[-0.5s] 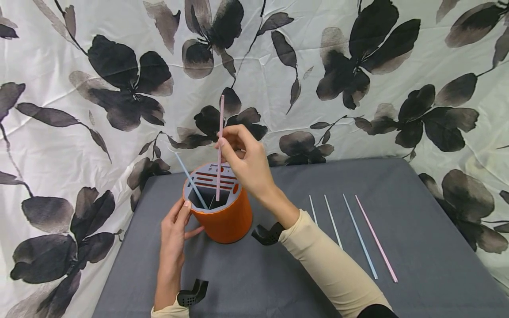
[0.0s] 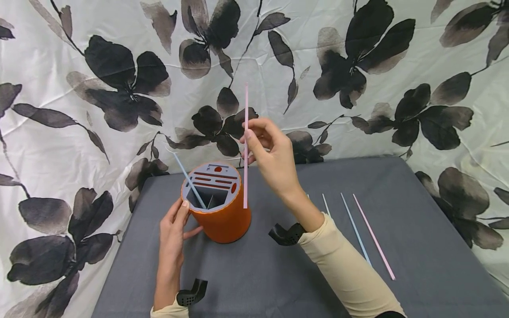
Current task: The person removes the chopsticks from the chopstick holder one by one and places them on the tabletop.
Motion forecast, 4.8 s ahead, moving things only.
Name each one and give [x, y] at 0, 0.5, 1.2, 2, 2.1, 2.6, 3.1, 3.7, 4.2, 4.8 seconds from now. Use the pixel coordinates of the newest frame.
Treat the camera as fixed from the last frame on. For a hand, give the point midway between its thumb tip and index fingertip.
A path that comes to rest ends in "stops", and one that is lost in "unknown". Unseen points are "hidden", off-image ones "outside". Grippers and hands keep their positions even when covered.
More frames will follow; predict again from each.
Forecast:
pink chopstick: [246, 148] [275, 183] [295, 224] [297, 231] stops
right hand: [250, 130] [278, 163] [298, 203] [300, 213] [299, 214] [300, 212] [281, 193] [237, 182] [202, 184] [198, 187]

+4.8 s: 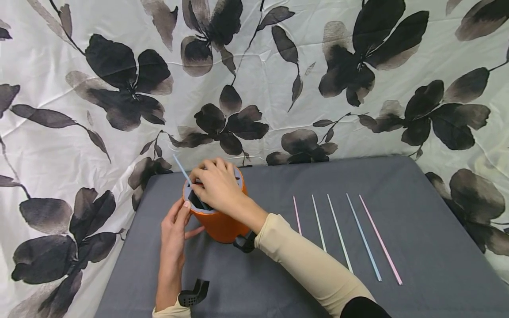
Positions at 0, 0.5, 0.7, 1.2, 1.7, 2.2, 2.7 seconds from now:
light blue chopstick: [189, 181] [193, 181] [197, 184] [213, 155] [238, 152] [264, 176] [278, 212]
right hand: [196, 186] [198, 184] [199, 179] [216, 149] [244, 140] [268, 161] [282, 196]

